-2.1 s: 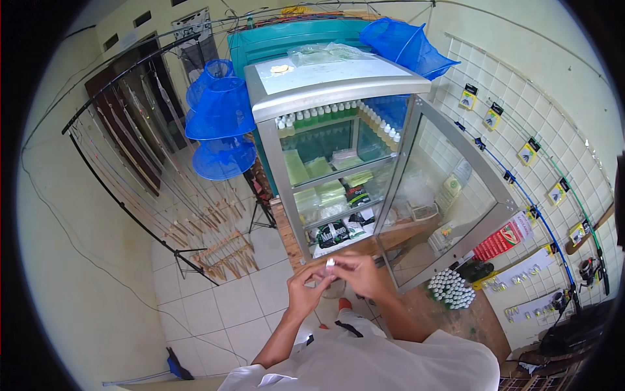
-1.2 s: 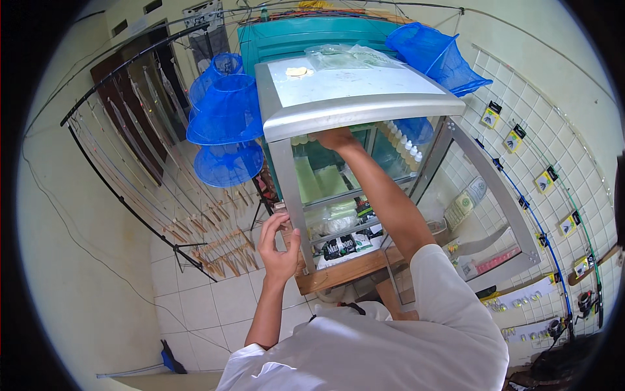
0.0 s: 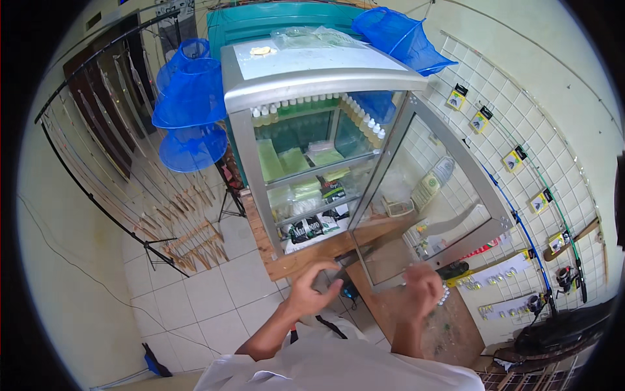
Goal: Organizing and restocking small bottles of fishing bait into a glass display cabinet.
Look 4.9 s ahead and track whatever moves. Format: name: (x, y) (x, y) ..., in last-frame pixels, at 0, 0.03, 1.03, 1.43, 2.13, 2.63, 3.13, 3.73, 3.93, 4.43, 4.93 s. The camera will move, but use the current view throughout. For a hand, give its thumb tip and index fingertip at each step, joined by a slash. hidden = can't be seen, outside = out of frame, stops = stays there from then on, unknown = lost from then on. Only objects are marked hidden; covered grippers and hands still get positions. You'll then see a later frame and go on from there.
glass cabinet door with silver frame: (428, 195) (428, 195) (371, 196) (331, 168) (320, 169) stops
left hand: (332, 276)/(328, 264) (342, 281)/(339, 268) (333, 289)/(331, 271) (300, 259)/(287, 233) (315, 302)/(315, 291) (344, 310)/(345, 301) (382, 310)/(382, 301) (383, 283)/(387, 273) (386, 281)/(387, 271) (386, 284)/(386, 278) (390, 282)/(389, 274)
right hand: (413, 280)/(410, 275) (426, 290)/(422, 284) (363, 269)/(346, 263) (304, 245)/(297, 227) (335, 311)/(335, 304) (365, 320)/(366, 315) (397, 310)/(396, 305) (405, 281)/(405, 278) (403, 274)/(403, 273) (397, 276)/(395, 278) (397, 279)/(396, 272)

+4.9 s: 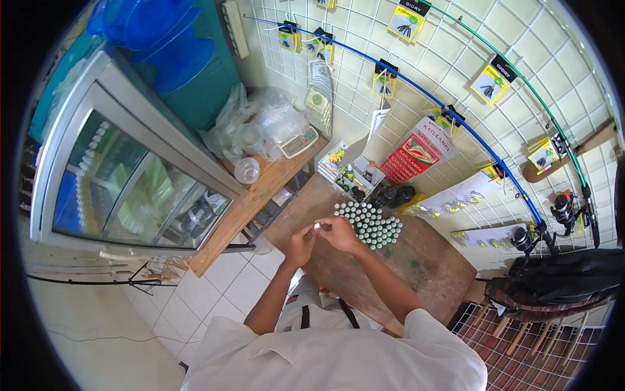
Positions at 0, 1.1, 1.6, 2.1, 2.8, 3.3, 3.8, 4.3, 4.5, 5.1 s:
glass cabinet door with silver frame: (135, 184) (142, 183) (155, 185) (249, 145) (202, 162) stops
small white-capped bait bottle: (316, 228) (217, 290) (195, 301) (200, 302) (200, 298) (173, 273) (114, 156) hidden hidden hidden
left hand: (315, 235)/(313, 225) (224, 294)/(217, 284) (202, 306)/(195, 297) (208, 306)/(202, 296) (207, 306)/(200, 294) (178, 277)/(170, 268) (121, 245)/(103, 240) (120, 242)/(105, 235) (122, 241)/(105, 234) (127, 256)/(107, 246)
right hand: (319, 231)/(317, 222) (155, 260)/(147, 235) (172, 266)/(166, 244) (299, 236)/(299, 218) (271, 278)/(266, 271) (174, 279)/(170, 266) (113, 161)/(119, 153) (120, 137)/(113, 119) (120, 134)/(113, 116) (114, 134)/(111, 119)

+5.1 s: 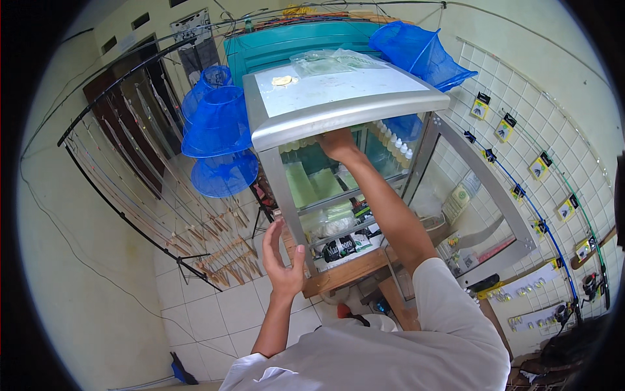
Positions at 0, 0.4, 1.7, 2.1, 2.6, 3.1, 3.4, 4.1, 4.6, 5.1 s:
glass cabinet door with silver frame: (463, 205) (463, 205) (407, 213) (356, 191) (350, 194) stops
small white-capped bait bottle: hidden hidden hidden hidden hidden hidden hidden (447, 294) (433, 280) (426, 283)
left hand: (302, 245)/(279, 223) (337, 290)/(331, 277) (365, 316)/(367, 303) (331, 283)/(319, 257) (324, 300)/(315, 279) (348, 329)/(349, 317) (369, 329)/(371, 318) (418, 299)/(419, 291) (418, 286)/(424, 279) (422, 286)/(426, 280)
right hand: (318, 133)/(319, 119) (371, 236)/(374, 230) (400, 295)/(379, 290) (337, 267)/(326, 255) (350, 305)/(346, 293) (373, 331)/(370, 325) (389, 326)/(385, 318) (444, 294)/(444, 291) (434, 279)/(433, 278) (432, 281)/(433, 281)

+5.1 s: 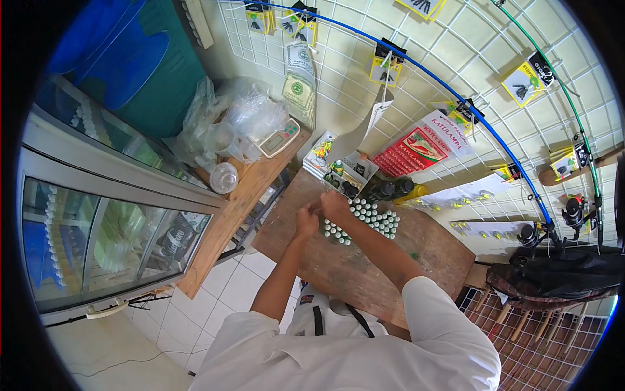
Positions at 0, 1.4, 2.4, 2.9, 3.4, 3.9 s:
glass cabinet door with silver frame: (112, 239) (112, 239) (161, 253) (222, 168) (188, 217) (188, 217)
small white-capped bait bottle: (318, 208) (224, 315) (208, 328) (211, 328) (205, 331) (179, 320)
left hand: (315, 213)/(319, 203) (234, 319)/(228, 310) (217, 331)/(211, 323) (221, 334)/(215, 325) (216, 339)/(209, 329) (192, 330)/(176, 314)
right hand: (323, 206)/(326, 204) (141, 300)/(129, 276) (214, 303)/(211, 291) (310, 238)/(312, 225) (225, 336)/(218, 328) (180, 328)/(174, 317)

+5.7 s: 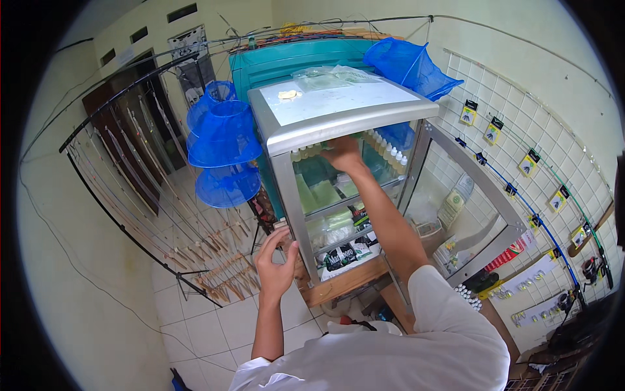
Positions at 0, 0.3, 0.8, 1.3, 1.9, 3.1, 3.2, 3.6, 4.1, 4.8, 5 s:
glass cabinet door with silver frame: (457, 210) (457, 210) (450, 215) (436, 223) (372, 204) (345, 202) stops
small white-capped bait bottle: hidden hidden hidden hidden hidden hidden hidden hidden (453, 297) (432, 290) (435, 285)
left hand: (294, 242)/(288, 231) (326, 273)/(321, 262) (391, 318)/(393, 306) (399, 324)/(401, 309) (352, 294)/(339, 271) (385, 339)/(385, 326) (390, 338)/(391, 326) (427, 325)/(428, 314) (434, 297)/(435, 288) (427, 295)/(428, 284) (429, 294)/(430, 281)
right hand: (321, 151)/(326, 135) (378, 233)/(386, 233) (474, 288)/(470, 279) (443, 294)/(434, 283) (355, 277)/(345, 265) (412, 337)/(408, 333) (419, 336)/(415, 332) (445, 328)/(441, 324) (449, 298)/(448, 294) (435, 292)/(431, 288) (438, 287)/(435, 282)

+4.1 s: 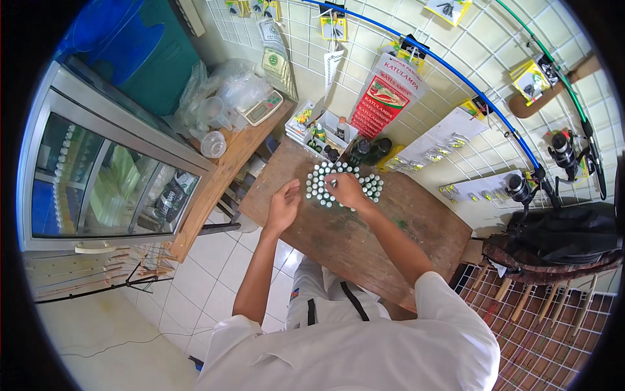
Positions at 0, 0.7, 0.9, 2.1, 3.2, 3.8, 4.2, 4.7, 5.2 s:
glass cabinet door with silver frame: (109, 181) (109, 181) (109, 181) (109, 181) (114, 163) (196, 111) (234, 84) (147, 144) (147, 144)
small white-capped bait bottle: (333, 184) (311, 178) (305, 173) (231, 235) (145, 275) (147, 264) (145, 267) (143, 271) (140, 254)
left hand: (299, 195)/(298, 182) (304, 187)/(302, 173) (301, 188)/(298, 171) (242, 242)/(232, 230) (153, 278)/(143, 272) (154, 268)/(147, 260) (153, 271)/(145, 263) (153, 276)/(143, 269) (148, 258)/(137, 253)
right hand: (326, 187)/(325, 182) (315, 179)/(309, 176) (309, 175)/(304, 170) (232, 240)/(224, 231) (135, 252)/(125, 231) (252, 207)/(246, 195) (291, 163)/(292, 145) (176, 277)/(165, 267) (139, 262)/(137, 249)

